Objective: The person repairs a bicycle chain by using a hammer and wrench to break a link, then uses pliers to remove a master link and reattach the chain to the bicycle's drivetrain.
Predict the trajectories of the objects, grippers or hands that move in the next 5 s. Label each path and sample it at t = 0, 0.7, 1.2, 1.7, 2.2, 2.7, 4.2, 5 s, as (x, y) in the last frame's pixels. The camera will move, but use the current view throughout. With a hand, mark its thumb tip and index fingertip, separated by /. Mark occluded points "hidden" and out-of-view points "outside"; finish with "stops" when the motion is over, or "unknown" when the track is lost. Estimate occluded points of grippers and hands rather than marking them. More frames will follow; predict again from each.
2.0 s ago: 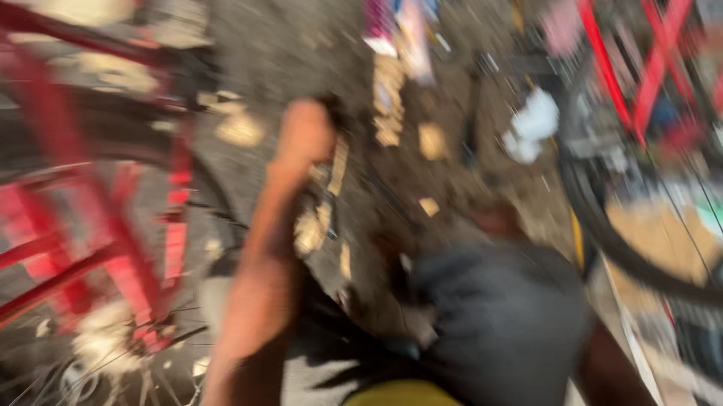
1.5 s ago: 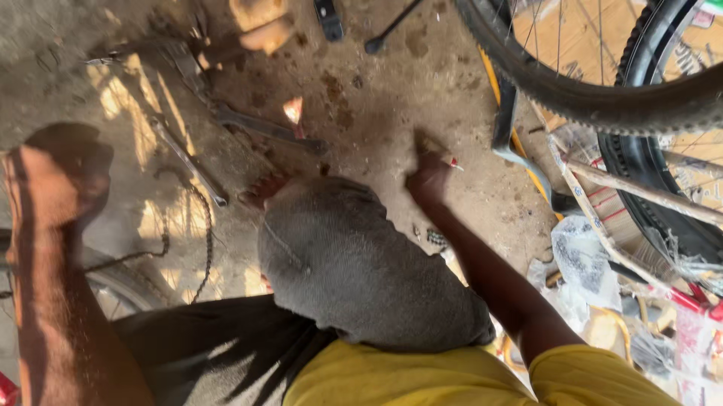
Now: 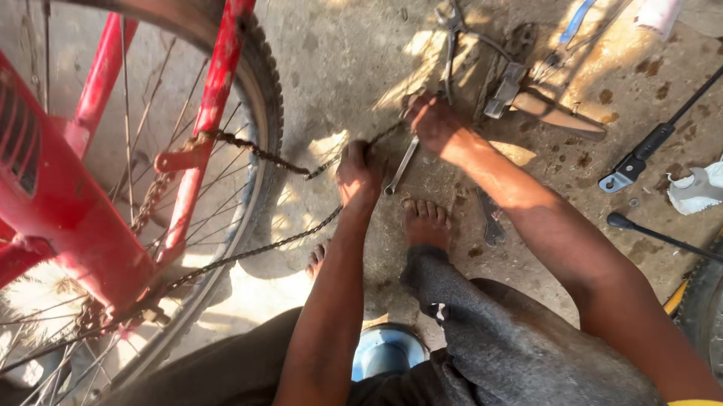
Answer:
rusty bicycle chain: (311, 231) (318, 229) (316, 235) (313, 239) (316, 238) (319, 236) (331, 269) (301, 274)
wooden-handled hammer: (540, 104) (540, 104) (540, 104) (518, 124) (467, 146) (452, 142) (508, 183) (508, 183)
left hand: (372, 150)/(367, 146) (379, 144)/(375, 143) (378, 144)/(377, 144) (378, 145)/(375, 147) (381, 147)/(379, 149) (383, 148)/(379, 149) (413, 175)/(412, 176) (398, 147)/(397, 149)
right hand: (421, 115)/(420, 117) (426, 120)/(420, 112) (423, 128)/(417, 118) (517, 145)/(536, 118) (448, 160)/(462, 134) (448, 156)/(448, 134) (598, 249)/(611, 239) (558, 351)/(560, 345)

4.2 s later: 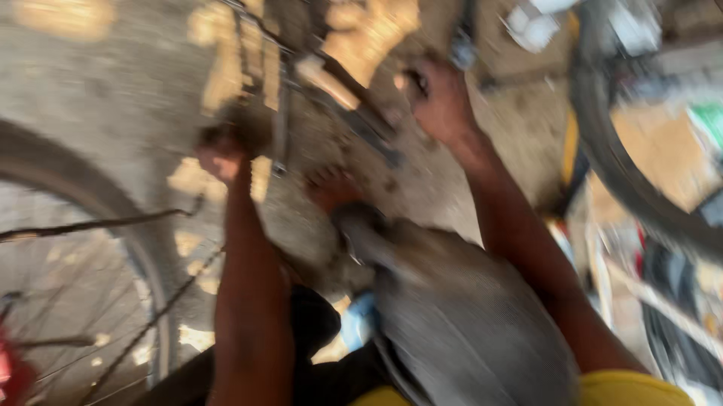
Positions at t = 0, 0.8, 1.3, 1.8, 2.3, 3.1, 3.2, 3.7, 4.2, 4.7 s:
rusty bicycle chain: (198, 274) (181, 295) (179, 257) (178, 224) (178, 218) (107, 239) stops
perforated metal plate: outside outside outside outside outside (248, 76) (224, 69) (251, 81) (260, 110) (233, 86)
left hand: (226, 130)/(227, 131) (188, 116)/(191, 119) (190, 103)/(191, 108) (198, 117)/(195, 124) (188, 116)/(173, 113) (223, 65)/(218, 64) (221, 70)/(214, 65) (222, 86)/(208, 66) (261, 116)/(229, 73) (187, 98)/(180, 86)
right hand: (395, 76)/(399, 59) (466, 176)/(465, 170) (367, 110)/(362, 102) (278, 53)/(276, 48) (293, 1)/outside (262, 80)/(260, 77) (255, 103)/(243, 90) (277, 96)/(269, 100) (267, 95)/(260, 99) (264, 103)/(253, 91)

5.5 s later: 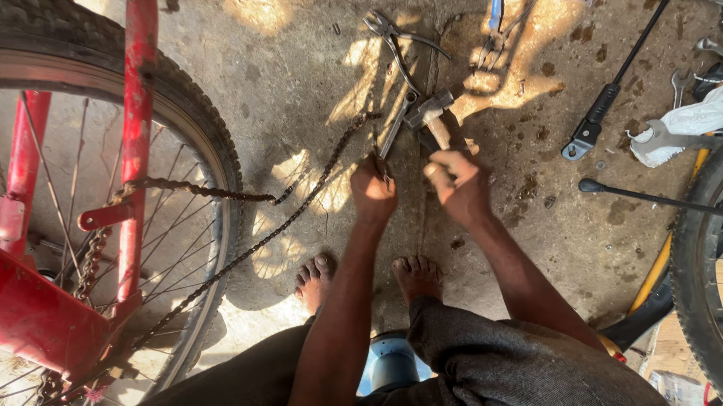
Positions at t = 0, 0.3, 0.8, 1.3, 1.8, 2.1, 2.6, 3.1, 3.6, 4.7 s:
wooden-handled hammer: (441, 133) (448, 139) (451, 139) (450, 140) (445, 109) stops
thin metal punch: (377, 161) (367, 140) (369, 134) (368, 132) (370, 141) (354, 168) (328, 144) (324, 123) (322, 124) (366, 137)
steel ring wrench: (393, 133) (393, 133) (393, 133) (393, 133) (393, 133) (393, 133) (393, 133) (393, 133) (393, 133) (386, 159)
left hand: (382, 165)/(382, 159) (368, 156)/(366, 151) (370, 153)/(365, 145) (368, 148)/(369, 148) (368, 150)/(367, 149) (359, 165)/(354, 158) (336, 151)/(324, 142) (336, 137)/(324, 140) (338, 140)/(320, 136) (366, 154)/(365, 151)
right hand: (434, 175)/(437, 159) (454, 172)/(469, 149) (451, 172)/(466, 152) (451, 174)/(468, 153) (387, 128)/(379, 122) (379, 116)/(382, 114) (384, 128)/(384, 118) (388, 122)/(390, 120) (382, 120)/(385, 119) (387, 135)/(383, 118)

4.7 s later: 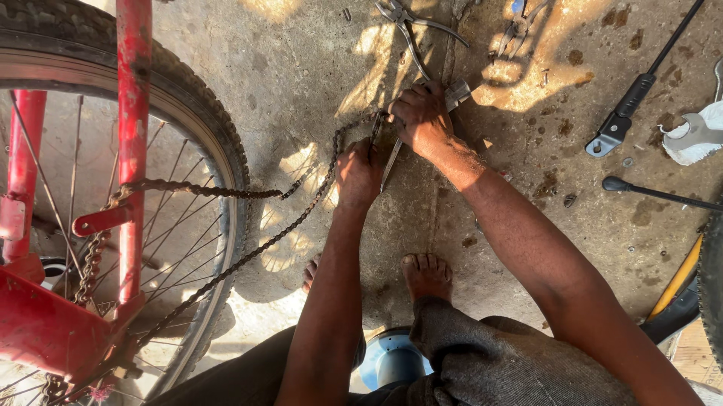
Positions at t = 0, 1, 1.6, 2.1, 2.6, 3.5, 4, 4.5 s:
wooden-handled hammer: (458, 98) (458, 98) (456, 131) (425, 124) (472, 135) (484, 137) (486, 143) (496, 154)
thin metal punch: (375, 130) (375, 128) (377, 131) (374, 130) (360, 132) (376, 130) (378, 134) (381, 137)
steel ring wrench: (393, 156) (394, 153) (399, 137) stops
right hand: (398, 127)/(394, 110) (399, 121)/(393, 109) (450, 137)/(466, 111) (421, 142)/(422, 130) (478, 113)/(485, 100) (480, 125)/(484, 116) (489, 128)/(494, 122) (497, 153)/(502, 145)

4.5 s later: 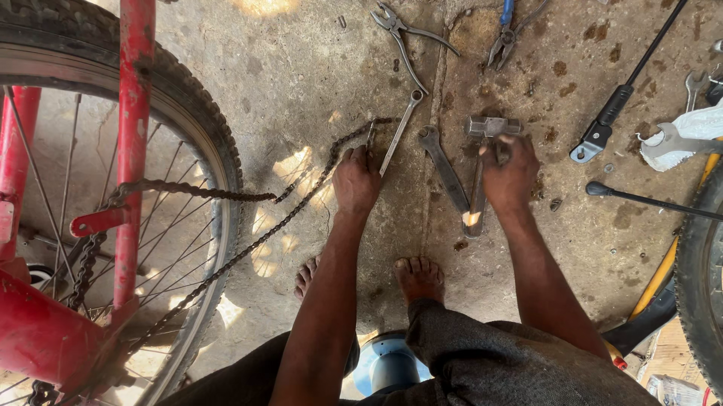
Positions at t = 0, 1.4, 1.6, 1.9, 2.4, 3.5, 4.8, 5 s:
rusty bicycle chain: (285, 221) (285, 221) (285, 221) (288, 210) (279, 219) (275, 220) (270, 207) (273, 209)
wooden-handled hammer: (487, 152) (458, 120) (497, 100) stops
steel pliers: (401, 33) (401, 33) (401, 33) (401, 33) (401, 33) (401, 33) (401, 33) (393, 0)
thin metal punch: (371, 134) (346, 135) (358, 142) (376, 153) (337, 132) (360, 121) hidden hidden
steel ring wrench: (399, 134) (399, 134) (399, 134) (388, 135) (376, 151) (380, 151) (397, 121) (397, 121)
left hand: (371, 157)/(367, 154) (362, 150)/(366, 148) (389, 171)/(389, 166) (377, 158)/(376, 150) (343, 143)/(344, 139) (362, 143)/(359, 138) (356, 144)/(352, 140) (364, 134)/(355, 126)
right hand: (486, 151)/(491, 143) (454, 128)/(467, 110) (449, 69)/(463, 45) (398, 95)/(398, 87) (380, 110)/(383, 105) (388, 109)/(389, 109) (437, 66)/(457, 31) (407, 31)/outside

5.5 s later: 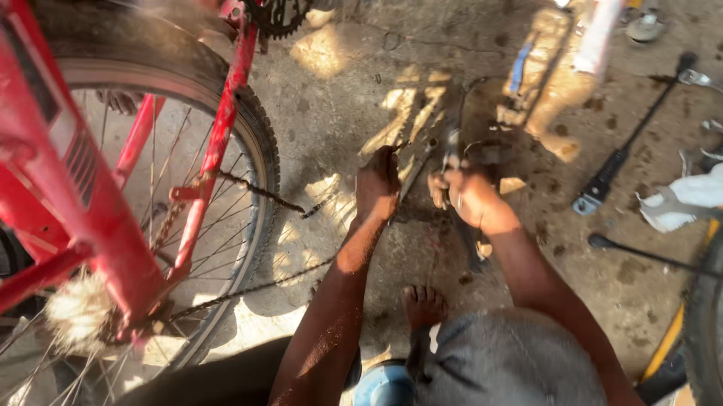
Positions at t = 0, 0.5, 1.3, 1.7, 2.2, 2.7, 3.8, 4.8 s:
rusty bicycle chain: (305, 271) (258, 336) outside outside outside outside outside (132, 358)
steel pliers: (452, 152) (595, 316) (511, 384) outside outside outside outside (176, 288)
left hand: (393, 157)/(397, 151) (483, 173)/(474, 150) (469, 274)/(479, 245) (449, 295)/(454, 261) (426, 330)/(431, 306) (405, 268)/(418, 285) (332, 292)/(354, 325) (254, 151)/(288, 165)
right hand: (440, 169)/(447, 175) (546, 241)/(552, 192) (499, 278)/(522, 233) (476, 289)/(485, 262) (442, 327)/(439, 311) (449, 337)/(437, 343) (389, 341)/(411, 336) (342, 198)/(350, 191)

